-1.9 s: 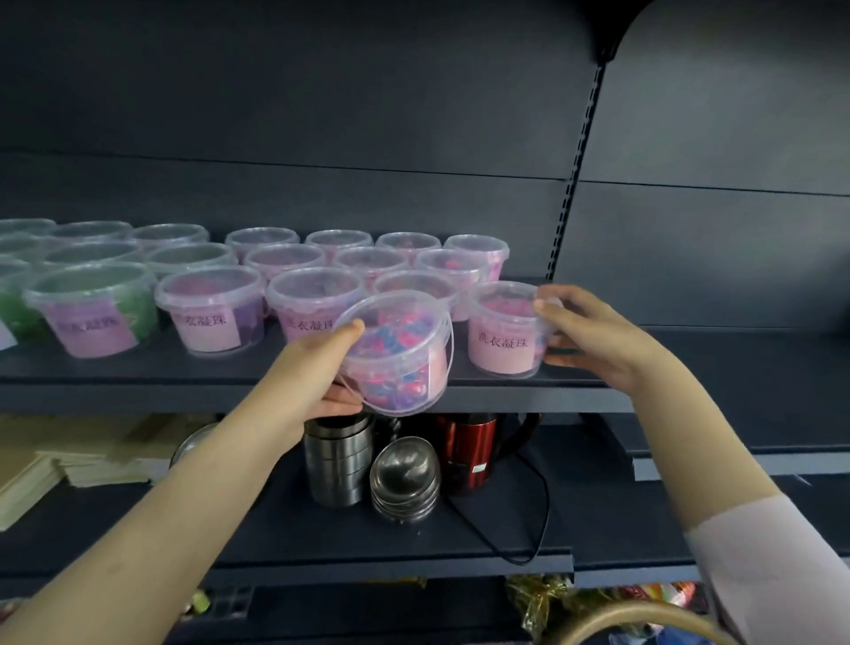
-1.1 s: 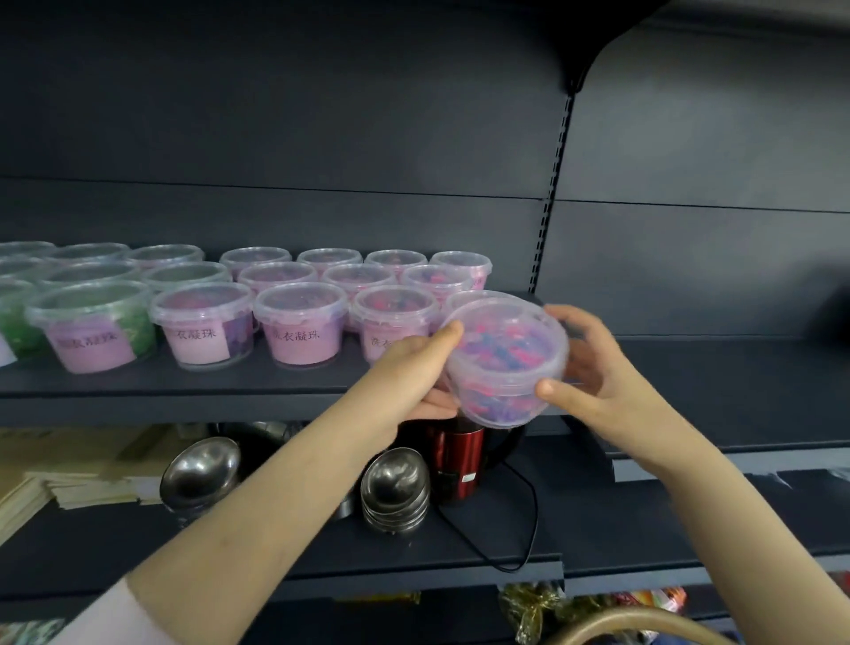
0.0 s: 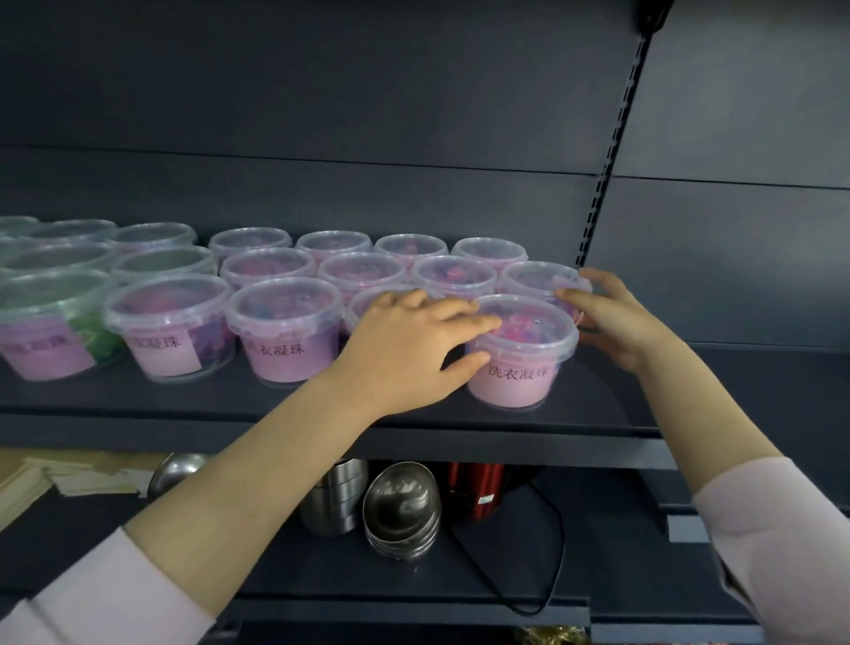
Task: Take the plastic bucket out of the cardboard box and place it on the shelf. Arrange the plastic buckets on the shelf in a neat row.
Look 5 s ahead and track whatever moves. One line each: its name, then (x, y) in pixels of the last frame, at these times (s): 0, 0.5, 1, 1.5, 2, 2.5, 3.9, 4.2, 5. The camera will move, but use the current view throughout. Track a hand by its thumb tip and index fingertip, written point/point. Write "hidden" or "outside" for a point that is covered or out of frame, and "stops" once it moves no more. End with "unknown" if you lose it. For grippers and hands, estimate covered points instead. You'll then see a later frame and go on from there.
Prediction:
left hand: (485, 353)/(495, 315) (426, 337)/(429, 291) (339, 352)/(349, 304) outside outside outside outside outside outside
right hand: (556, 289)/(570, 274) (556, 313)/(548, 299) (505, 318)/(494, 303) outside outside outside outside outside outside

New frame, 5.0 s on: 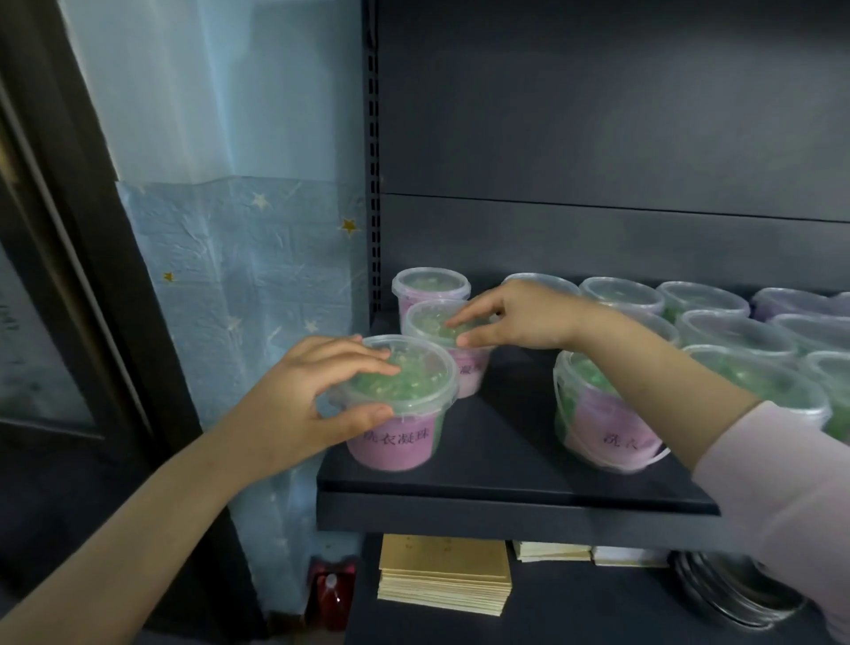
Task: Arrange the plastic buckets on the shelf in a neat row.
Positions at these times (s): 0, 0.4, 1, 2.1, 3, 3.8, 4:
clear bucket of green pods: (396, 403) (393, 406) (391, 415) (432, 415) stops
clear bucket of green pods: (449, 340) (433, 326) (428, 317) stops
clear bucket of green pods: (611, 415) (611, 415) (611, 415) (617, 407) (566, 422) stops
clear bucket of green pods: (644, 328) (644, 328) (644, 328) (644, 328) (644, 328) (620, 342) (620, 344)
left hand: (389, 412)/(401, 368) (380, 416)/(399, 370) (370, 423)/(392, 369) (478, 362)/(492, 336) (484, 381)/(498, 352) (500, 355)/(489, 306) (498, 351)/(484, 314)
right hand: (456, 341)/(444, 325) (449, 339)/(437, 323) (448, 329)/(434, 311) (636, 392)/(606, 368) (590, 427)/(559, 390) (619, 315)/(609, 326) (627, 311)/(617, 330)

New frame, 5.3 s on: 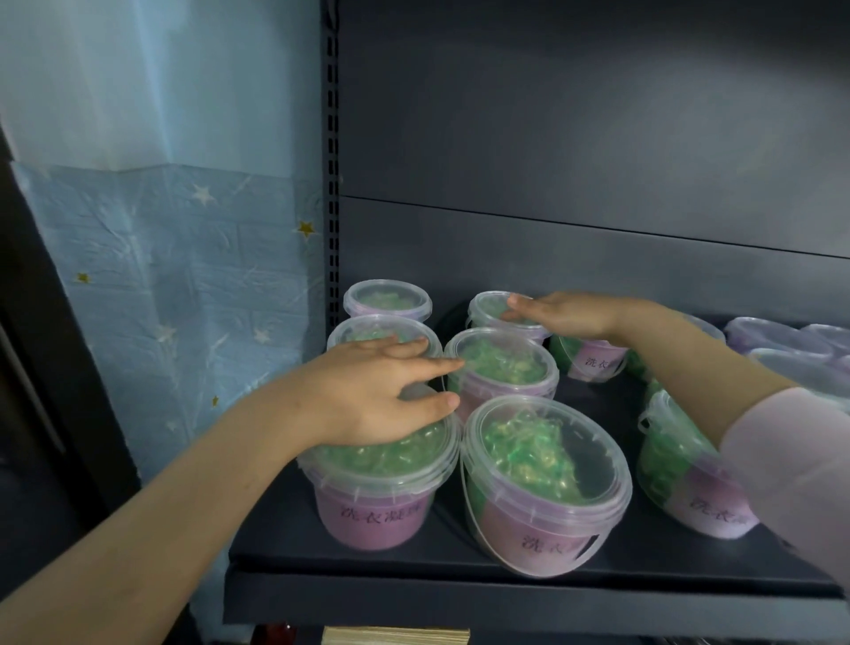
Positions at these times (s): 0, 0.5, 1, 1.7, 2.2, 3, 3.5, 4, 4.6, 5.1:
clear bucket of green pods: (545, 484) (545, 484) (545, 484) (545, 484) (545, 484) (533, 495) (573, 508) (566, 491) stops
clear bucket of green pods: (506, 315) (458, 311) (472, 309) stops
clear bucket of green pods: (704, 472) (704, 472) (704, 472) (704, 472) (704, 472) (704, 472) (753, 491) (715, 495) (686, 487) (686, 487)
clear bucket of green pods: (714, 378) (714, 378) (714, 378) (714, 378) (714, 378) (714, 378) (714, 378) (714, 378) (714, 378) (700, 397)
left hand: (456, 398)/(468, 355) (459, 398)/(469, 353) (404, 321)/(394, 296) (406, 336)/(422, 321) (409, 445)/(439, 401) (405, 487)/(438, 428) (609, 501)/(591, 429) (603, 499)/(583, 452) (642, 471)/(620, 406) (590, 406)/(565, 365)
right hand: (503, 294)/(496, 318) (452, 297)/(452, 310) (483, 308)/(478, 313) (512, 307)/(483, 332) (523, 381)/(488, 386) (547, 513)/(516, 448) (729, 457)/(681, 410) (779, 531)/(724, 480) (804, 472)/(746, 428) (736, 385)/(700, 383)

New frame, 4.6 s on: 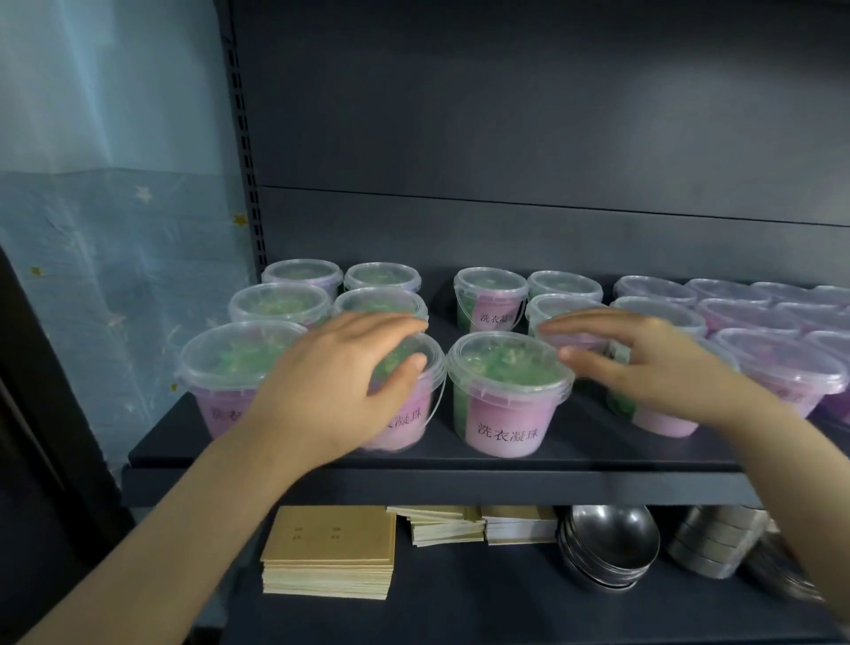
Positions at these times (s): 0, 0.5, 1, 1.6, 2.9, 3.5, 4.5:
clear bucket of green pods: (507, 392) (507, 392) (507, 392) (507, 392) (500, 390) (528, 395) (522, 395)
clear bucket of green pods: (564, 319) (555, 332) (471, 318) stops
clear bucket of green pods: (490, 298) (490, 298) (490, 298) (472, 283) (456, 282) stops
clear bucket of green pods: (671, 392) (671, 392) (671, 392) (671, 392) (671, 392) (668, 379) (627, 400)
left hand: (418, 353)/(428, 318) (431, 331)/(426, 307) (435, 327)/(422, 296) (435, 323)/(424, 290) (431, 328)/(417, 322) (559, 369)/(551, 342) (557, 376)/(543, 361)
right hand: (558, 354)/(532, 331) (571, 315)/(554, 321) (480, 301)/(470, 318) (480, 265)/(472, 288) (499, 369)/(476, 354) (702, 373)/(666, 350) (680, 401)/(621, 371)

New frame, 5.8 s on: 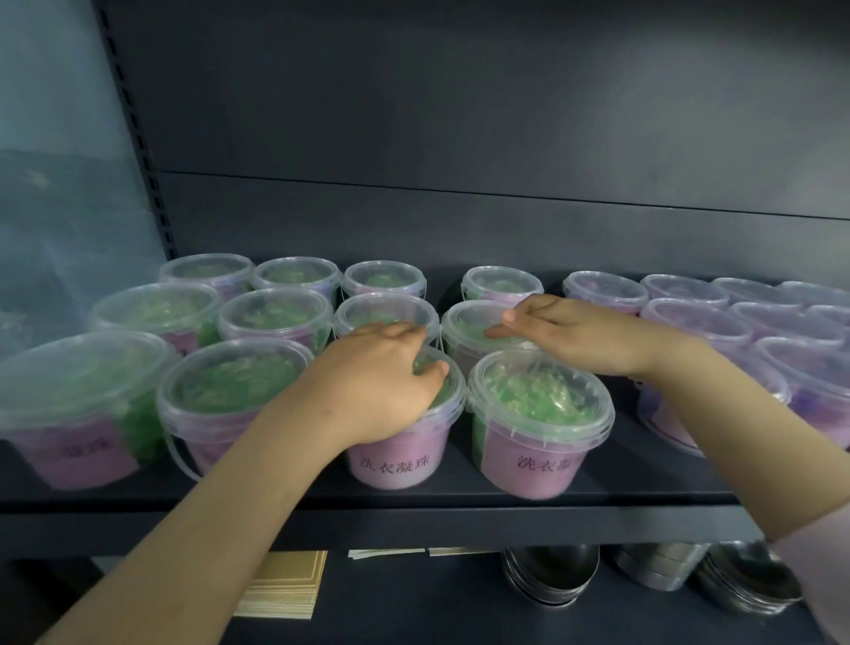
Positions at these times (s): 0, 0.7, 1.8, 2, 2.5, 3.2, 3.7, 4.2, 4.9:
clear bucket of green pods: (538, 423) (538, 423) (538, 423) (534, 423) (528, 422) (556, 427) (563, 422) (554, 424) (554, 424)
clear bucket of green pods: (502, 286) (497, 288) (467, 283) stops
clear bucket of pink and blue pods: (704, 406) (704, 406) (704, 406) (704, 406) (704, 406) (704, 406) (694, 415) (671, 420) (671, 420)
clear bucket of pink and blue pods: (695, 323) (695, 323) (695, 323) (695, 323) (695, 323) (695, 323) (695, 323) (695, 323) (599, 330)
left hand: (447, 356)/(429, 310) (449, 356)/(432, 305) (447, 324)/(457, 317) (435, 402)/(442, 375) (428, 407)/(439, 382) (507, 399)/(508, 353) (605, 410)/(597, 388) (601, 362)/(596, 341) (574, 353)/(547, 311)
right hand: (501, 311)/(481, 332) (497, 271)/(495, 288) (507, 309)/(482, 306) (564, 432)/(524, 393) (551, 434)/(523, 387) (637, 408)/(604, 356) (732, 420)/(710, 400) (748, 363)/(702, 333) (623, 323)/(615, 343)

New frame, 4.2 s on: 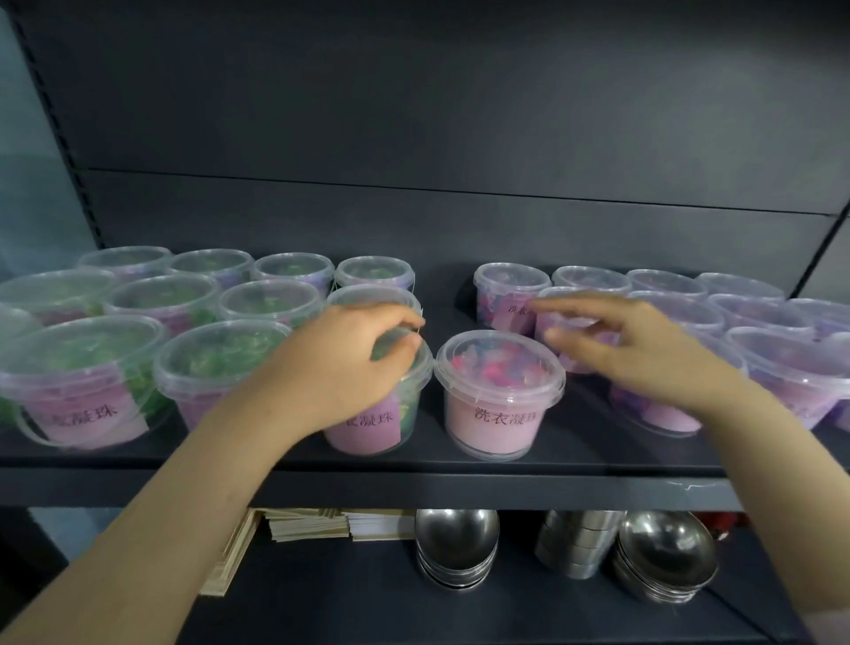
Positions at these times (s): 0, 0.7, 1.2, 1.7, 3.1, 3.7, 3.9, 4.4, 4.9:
clear bucket of pink and blue pods: (498, 394) (498, 394) (498, 394) (498, 394) (492, 399) (519, 382) (534, 389) stops
clear bucket of pink and blue pods: (574, 326) (477, 315) stops
clear bucket of pink and blue pods: (510, 295) (510, 295) (509, 288) (446, 279) (454, 276) stops
clear bucket of pink and blue pods: (668, 388) (668, 388) (668, 388) (668, 388) (668, 388) (666, 382) (628, 394) (622, 397) (615, 400)
clear bucket of pink and blue pods: (677, 314) (677, 314) (677, 314) (677, 314) (677, 314) (677, 314) (677, 314) (677, 314) (667, 332)
left hand: (412, 334)/(424, 317) (417, 330)/(410, 293) (417, 328)/(408, 288) (419, 330)/(409, 288) (397, 375)/(404, 364) (528, 382)/(520, 380) (529, 383)/(523, 376) (531, 381)/(524, 380) (514, 326)/(505, 310)
right hand: (544, 334)/(520, 308) (481, 305)/(490, 326) (502, 255)/(499, 272) (451, 266)/(453, 283) (506, 395)/(484, 360) (685, 378)/(665, 360) (652, 396)/(622, 369) (645, 402)/(613, 372) (664, 300)/(669, 326)

